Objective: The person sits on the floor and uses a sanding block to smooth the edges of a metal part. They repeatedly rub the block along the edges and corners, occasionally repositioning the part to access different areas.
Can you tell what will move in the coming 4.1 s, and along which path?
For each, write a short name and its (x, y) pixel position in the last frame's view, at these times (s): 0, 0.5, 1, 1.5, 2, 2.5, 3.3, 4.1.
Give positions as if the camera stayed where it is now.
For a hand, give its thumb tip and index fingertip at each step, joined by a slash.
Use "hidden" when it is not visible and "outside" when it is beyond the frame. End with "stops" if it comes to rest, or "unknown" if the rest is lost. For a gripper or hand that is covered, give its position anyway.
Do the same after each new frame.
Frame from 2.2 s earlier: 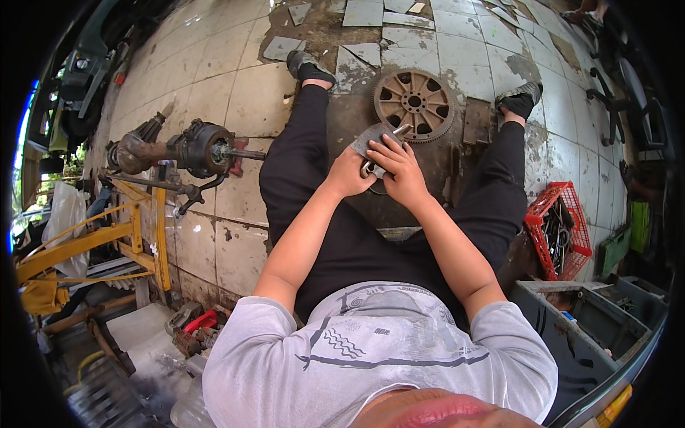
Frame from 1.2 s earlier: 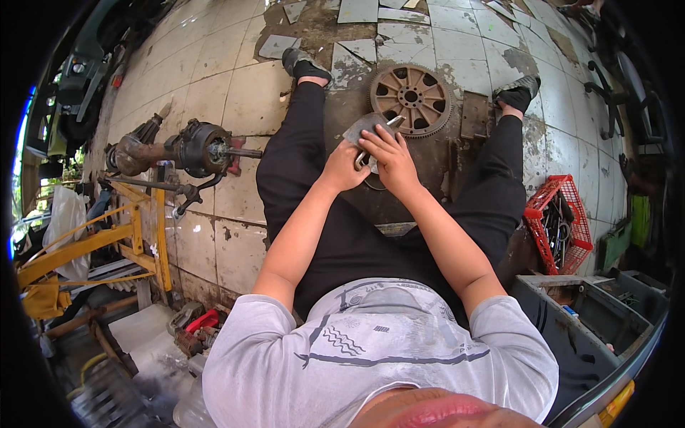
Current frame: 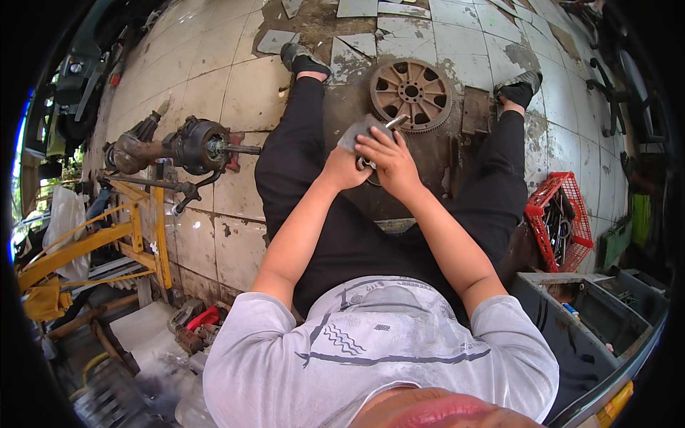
gray and brown sandpaper piece: (361, 135) (357, 144) (370, 124) (354, 148) (369, 127) (369, 123) (358, 147) (398, 114)
left hand: (369, 168)/(371, 148) (370, 165)/(374, 141) (368, 166)/(370, 147) (369, 162)/(373, 141) (367, 163)/(369, 143) (367, 165)/(369, 149) (370, 166)/(371, 142) (361, 163)/(371, 129)
right hand: (378, 159)/(359, 148) (377, 164)/(357, 151) (381, 154)/(362, 141) (373, 166)/(351, 156) (382, 156)/(362, 141) (383, 154)/(363, 139) (378, 164)/(359, 151) (411, 146)/(396, 124)

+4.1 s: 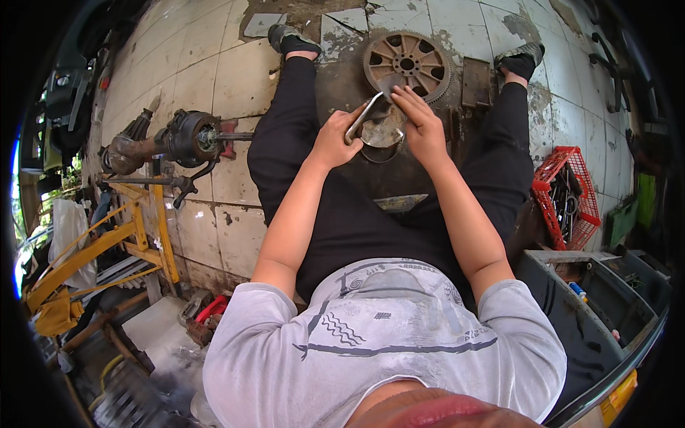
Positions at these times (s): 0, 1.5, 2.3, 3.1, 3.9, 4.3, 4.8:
bent metal bracket with holes: (364, 117) (367, 119) (336, 107) (350, 116) (361, 123) (365, 121) (368, 117)
gray and brown sandpaper piece: (393, 88) (360, 109) (417, 90) (399, 97) (387, 111) (393, 110) (393, 120)
left hand: (358, 141)/(365, 104) (362, 137)/(369, 105) (318, 115)/(324, 111) (326, 128)/(333, 115) (336, 122)/(341, 124) (341, 117)/(346, 120) (346, 109)/(352, 112)
right hand: (409, 120)/(392, 97) (389, 125)/(366, 112) (421, 106)/(417, 80) (407, 117)/(397, 99) (405, 133)/(389, 115) (407, 135)/(394, 114) (407, 145)/(394, 127)

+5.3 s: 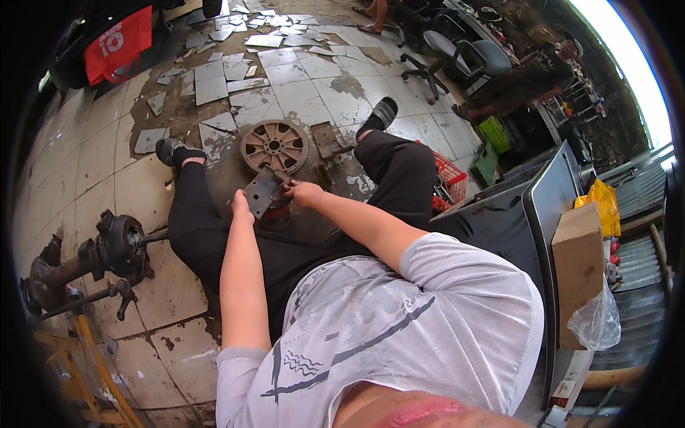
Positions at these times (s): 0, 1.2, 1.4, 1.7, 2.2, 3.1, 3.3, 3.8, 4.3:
bent metal bracket with holes: (263, 193) (242, 194) (247, 194) (251, 193) (251, 193) (257, 192) stops
gray and brown sandpaper piece: (283, 182) (264, 175) (268, 175) (271, 177) (271, 179) (272, 174) (272, 180) (268, 183) (272, 174)
left hand: (238, 187)/(241, 190) (231, 197)/(220, 202) (233, 197)/(223, 204) (243, 197)/(231, 203) (247, 204)/(230, 200) (261, 219)/(246, 185) stops
right hand: (292, 199)/(278, 193) (272, 195)/(268, 195) (275, 194)/(270, 194) (281, 193)/(270, 191) (284, 188)/(270, 190) (285, 188)/(273, 182) (287, 199)/(274, 197) (286, 196)/(273, 193) (285, 189)/(271, 185)

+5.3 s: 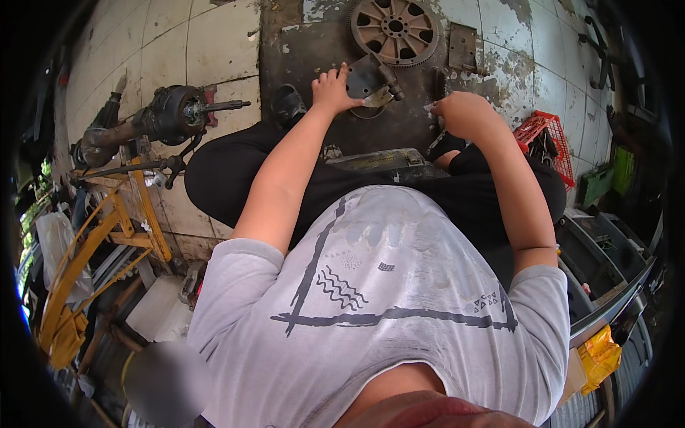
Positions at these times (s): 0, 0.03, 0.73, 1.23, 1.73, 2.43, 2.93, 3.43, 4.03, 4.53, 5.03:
bent metal bracket with holes: (364, 80) (365, 79) (345, 97) (356, 74) (388, 26) (445, 18) (438, 70) (406, 61) (359, 104) (356, 108) (355, 110)
gray and brown sandpaper piece: (431, 107) (434, 100) (442, 77) (487, 35) (447, 10) outside (448, 37) (401, 34) (395, 83) (358, 92) (356, 96)
left hand: (363, 100)/(345, 63) (363, 98)/(344, 63) (345, 93)/(335, 102) (351, 71)/(351, 77) (377, 29)/(367, 26) (432, 39)/(421, 26) (423, 83)/(425, 61) (395, 83)/(395, 66) (343, 123)/(344, 109) stops
right hand: (452, 116)/(437, 108) (452, 115)/(437, 106) (458, 95)/(453, 92) (484, 59)/(475, 34) (473, 27)/(459, 8) (508, 17)/(492, 10) (483, 49)/(470, 46) (426, 54)/(422, 43) (405, 92)/(400, 80) (388, 112)/(367, 94) (388, 116)/(367, 98)

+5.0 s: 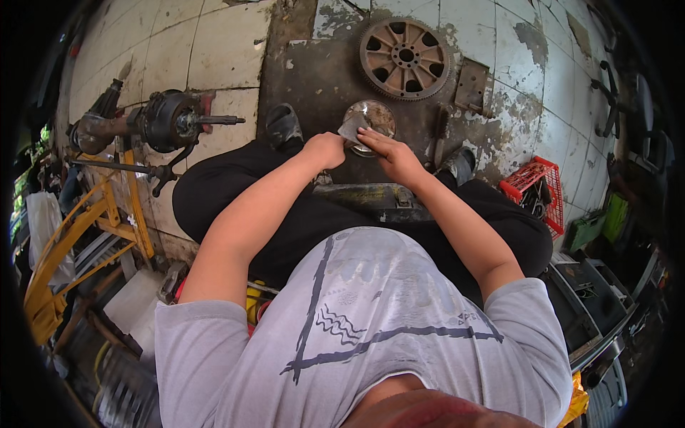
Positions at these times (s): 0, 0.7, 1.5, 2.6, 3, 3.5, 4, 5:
bent metal bracket with holes: (351, 140) (357, 142) (366, 130) (366, 131) (360, 133) (364, 133) stops
gray and brown sandpaper piece: (353, 128) (368, 127) (376, 117) (379, 117) (366, 119) (371, 117) (380, 117) (385, 117)
left hand: (338, 152)/(342, 140) (344, 155)/(342, 147) (350, 141)/(350, 138) stops
right hand: (383, 154)/(364, 133) (387, 157)/(368, 134) (396, 144)/(380, 121) (392, 147)/(374, 122) (390, 147)/(370, 125) (392, 147)/(373, 127) stops

